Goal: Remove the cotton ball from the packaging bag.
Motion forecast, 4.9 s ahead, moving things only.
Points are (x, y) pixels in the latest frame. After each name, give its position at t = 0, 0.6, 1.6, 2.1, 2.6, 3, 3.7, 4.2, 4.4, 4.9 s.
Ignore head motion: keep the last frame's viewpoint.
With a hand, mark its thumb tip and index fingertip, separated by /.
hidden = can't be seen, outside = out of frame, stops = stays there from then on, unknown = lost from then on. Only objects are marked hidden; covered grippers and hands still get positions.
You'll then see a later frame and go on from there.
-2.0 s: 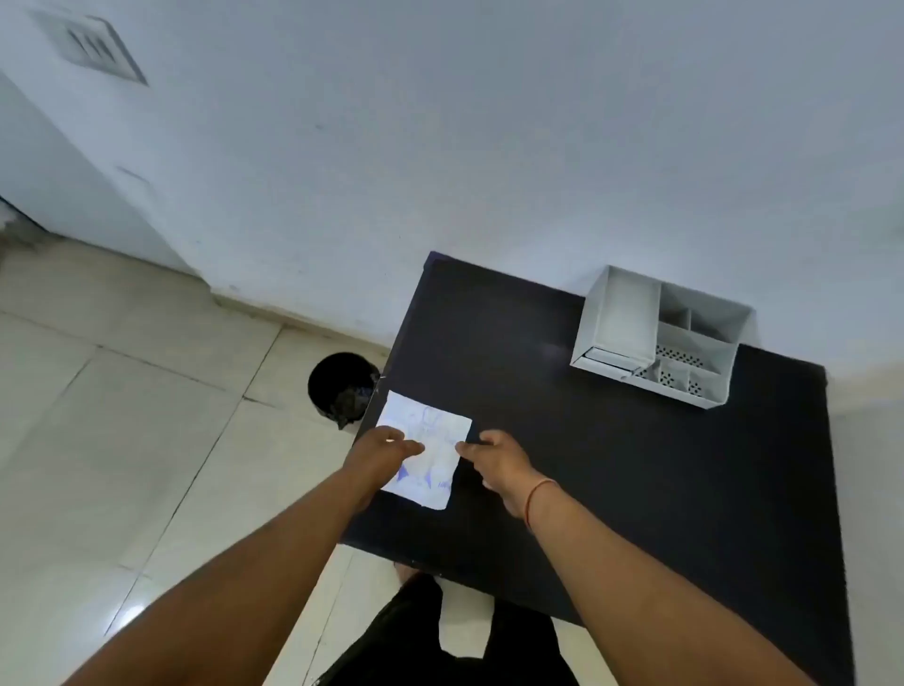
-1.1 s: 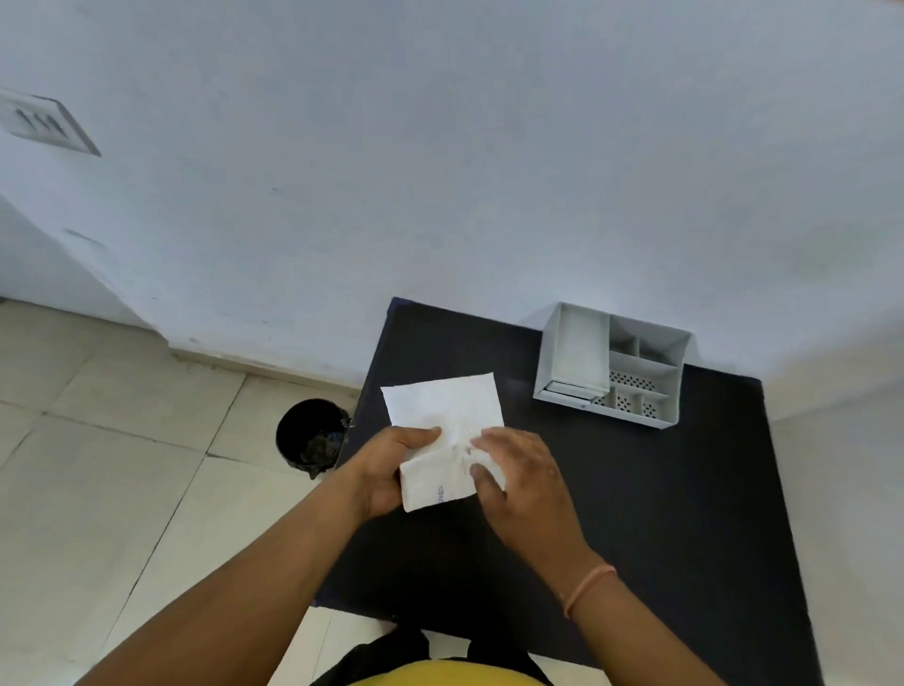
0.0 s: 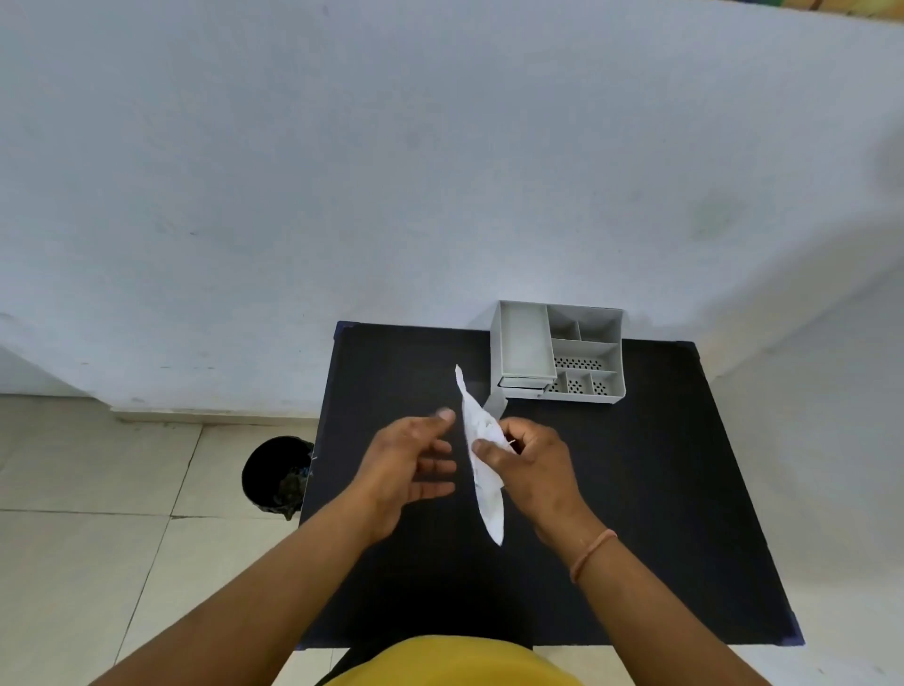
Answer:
white packaging bag with blue print: (482, 455) (470, 471) (451, 475) (454, 484) (458, 486) (449, 494) (435, 486) (430, 484) (417, 480) (417, 519)
white cotton wad: hidden hidden hidden hidden hidden (532, 462) (536, 478) (538, 469) (537, 506) (566, 466)
left hand: (448, 414)/(447, 427) (455, 451)/(464, 455) (406, 424)/(408, 410) (417, 477)/(425, 460) (398, 439)/(422, 457) (390, 455)/(404, 466) (383, 454)/(390, 470) (384, 457)/(377, 474) (365, 447)/(360, 448) (413, 486)/(379, 463)
right hand: (476, 441)/(482, 448) (492, 466)/(487, 462) (463, 501)/(458, 472) (519, 476)/(491, 477) (515, 481)/(488, 474) (517, 497)/(504, 477) (545, 478)/(542, 463) (555, 468)/(552, 453) (562, 499)/(555, 484) (586, 467)/(591, 458)

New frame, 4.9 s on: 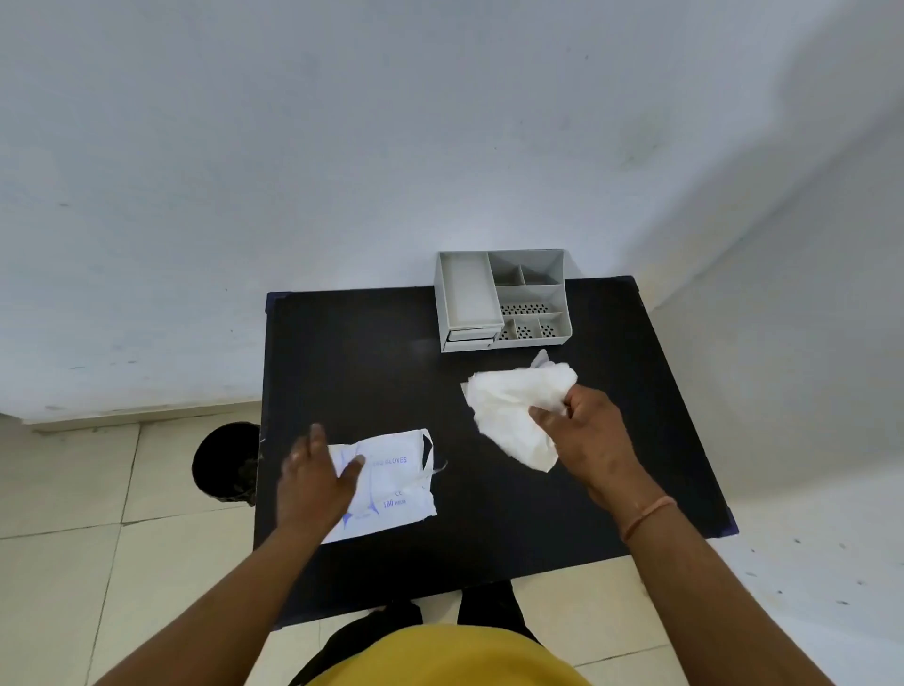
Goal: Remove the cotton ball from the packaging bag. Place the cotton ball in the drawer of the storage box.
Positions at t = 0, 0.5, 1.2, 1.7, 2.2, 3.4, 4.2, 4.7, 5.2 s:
white cotton wad: (518, 410) (417, 406) (533, 399) (559, 424) (584, 378) (569, 350) (561, 386) (609, 453) (577, 412)
left hand: (369, 454)/(332, 436) (418, 364)/(399, 362) (471, 360)/(503, 381) (513, 413)/(522, 403) (558, 346)/(558, 353) (552, 333)/(561, 342) (568, 381)/(559, 374) (608, 440)/(615, 429) (591, 398)/(567, 394)
right hand: (537, 408)/(542, 400) (504, 449)/(500, 381) (549, 404)/(531, 398) (604, 383)/(563, 396) (615, 377)/(595, 359) (591, 359)/(574, 353) (591, 370)/(584, 377) (598, 398)/(572, 388) (592, 365)/(569, 353)

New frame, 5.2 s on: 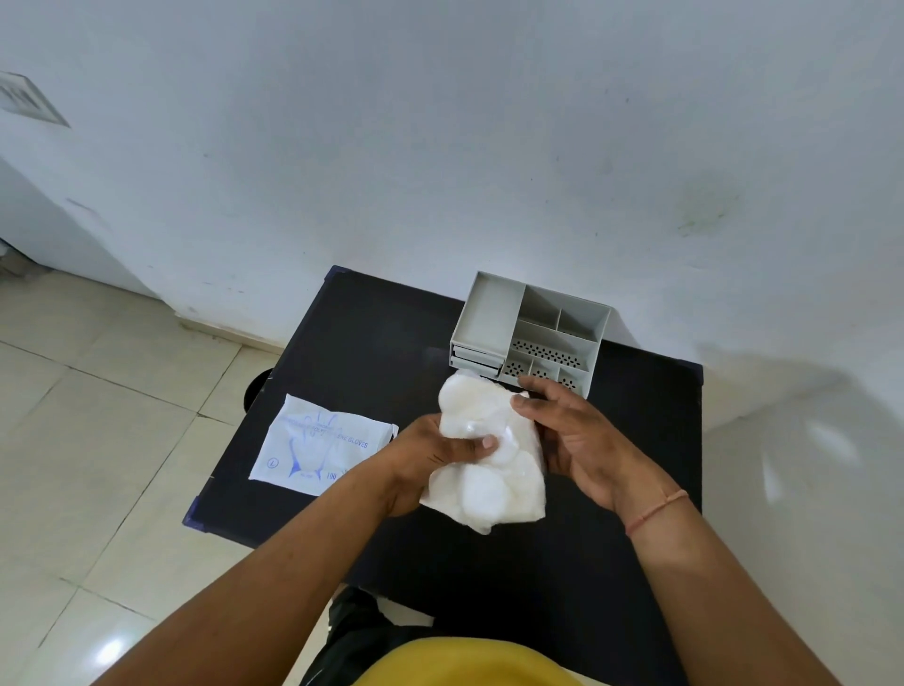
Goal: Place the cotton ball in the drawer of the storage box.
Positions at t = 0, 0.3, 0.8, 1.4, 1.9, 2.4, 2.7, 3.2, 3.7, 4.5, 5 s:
white cotton wad: (484, 453) (485, 440) (492, 441) (497, 436) (492, 422) (495, 406) (491, 403) (510, 401) (521, 409) (475, 390) (469, 384)
small grey plastic drawer: (476, 358) (476, 358) (476, 358) (476, 358) (476, 358) (476, 358) (476, 358) (476, 358) (477, 358) (465, 374) (463, 374)
left hand: (498, 443)/(495, 435) (469, 394)/(485, 412) (466, 383)/(487, 406) (483, 377)/(502, 400) (475, 376)/(483, 380) (472, 402)/(474, 391) (468, 395)/(473, 384) (453, 368)/(459, 375) (467, 362)/(467, 362) (437, 391)/(441, 390) (430, 396)/(437, 391)
right hand: (511, 409)/(507, 392) (510, 430)/(508, 415) (505, 442)/(503, 420) (508, 444)/(503, 423) (508, 439)/(511, 416) (531, 424)/(522, 401) (511, 434)/(517, 399) (519, 450)/(528, 421) (516, 452)/(527, 432) (461, 415)/(476, 403) (464, 407)/(478, 400)

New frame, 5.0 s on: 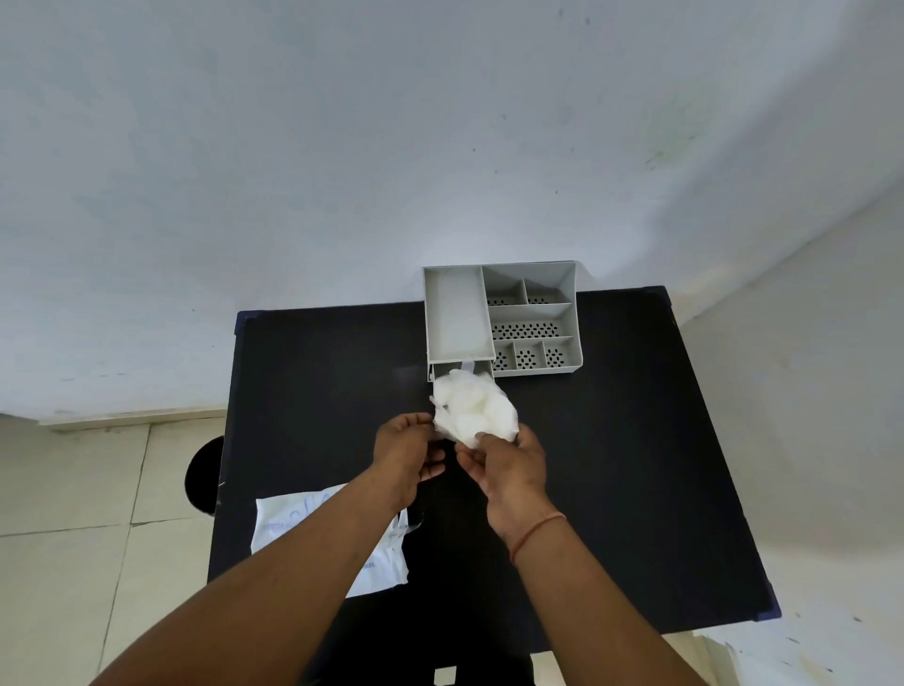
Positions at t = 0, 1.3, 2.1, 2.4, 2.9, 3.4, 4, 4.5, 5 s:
white cotton wad: (473, 407) (461, 393) (456, 387) (449, 390) (452, 394) (443, 415) (463, 395) (466, 397) (466, 403)
left hand: (431, 434)/(435, 424) (425, 425)/(445, 418) (432, 429)/(451, 421) (447, 438)/(450, 432) (437, 442)/(441, 444) (439, 450)/(445, 447) (439, 444)/(443, 412) (449, 449)/(450, 439) (429, 466)/(437, 433)
right hand: (480, 437)/(489, 421) (496, 407)/(490, 393) (464, 444)/(444, 395) (456, 424)/(442, 379) (453, 420)/(449, 388) (445, 422)/(436, 370) (473, 441)/(456, 416) (485, 466)/(466, 422) (498, 453)/(485, 427)

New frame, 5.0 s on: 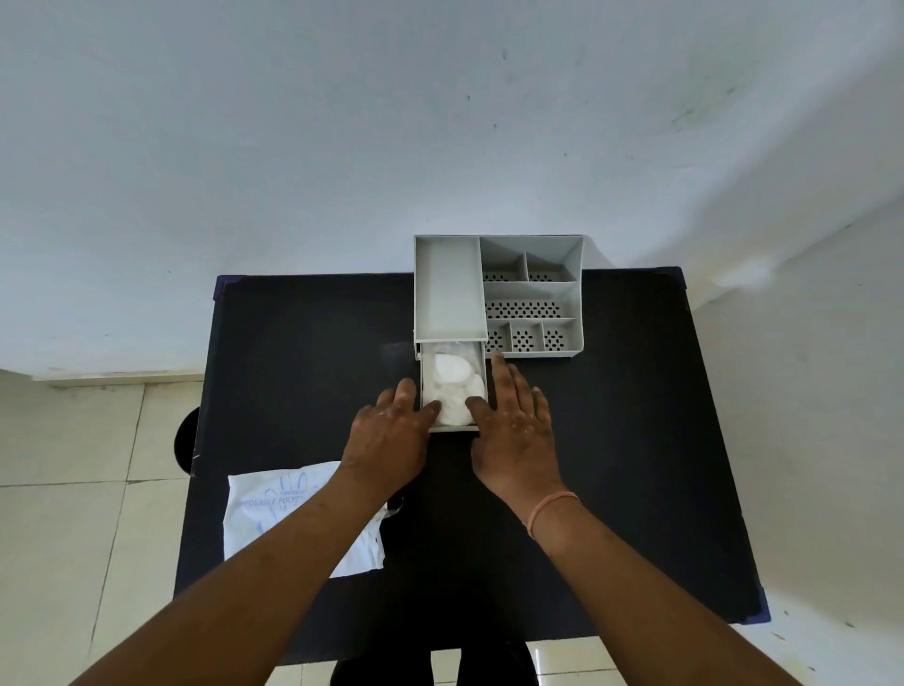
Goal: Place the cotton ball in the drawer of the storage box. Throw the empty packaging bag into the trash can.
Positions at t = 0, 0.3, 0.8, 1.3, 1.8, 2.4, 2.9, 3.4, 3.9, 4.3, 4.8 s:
white packaging bag with blue print: (304, 521) (304, 521) (304, 521) (304, 521) (304, 521) (304, 521) (291, 549) (273, 587) outside outside outside
white cotton wad: (453, 386) (451, 386) (453, 370) (450, 350) hidden hidden hidden hidden hidden hidden hidden
small grey plastic drawer: (453, 388) (451, 386) (454, 374) (451, 356) stops
left hand: (411, 451)/(421, 416) (419, 442)/(418, 400) (427, 401)/(431, 390) (408, 369)/(426, 348) (412, 364)/(422, 353) (356, 396)/(358, 389) (294, 510)/(267, 497) (297, 560)/(291, 515) outside outside outside
right hand: (484, 442)/(472, 413) (479, 435)/(474, 397) (489, 400)/(479, 374) (479, 362)/(473, 354) (478, 351)/(483, 346) (404, 391)/(401, 394) (354, 504)/(365, 490) (276, 524)/(243, 552) outside/(30, 657) outside outside

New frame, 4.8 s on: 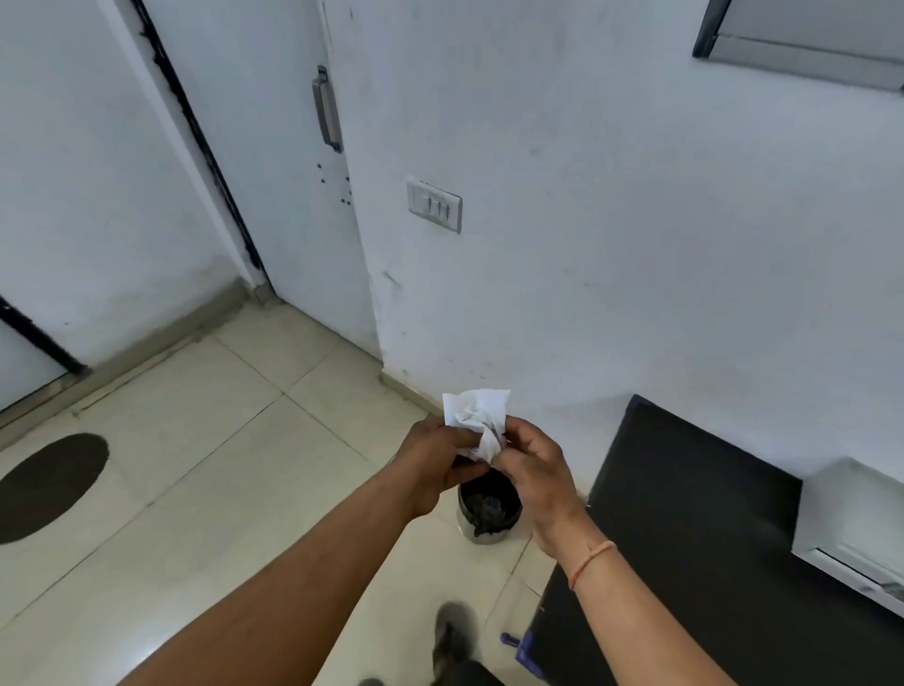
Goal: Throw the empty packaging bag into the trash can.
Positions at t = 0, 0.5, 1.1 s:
white packaging bag with blue print: (477, 421) (513, 390) (494, 457)
left hand: (481, 441)/(483, 431) (486, 391)/(486, 403) (479, 449)/(476, 452)
right hand: (492, 454)/(481, 429) (516, 410)/(514, 419) (496, 472)/(492, 477)

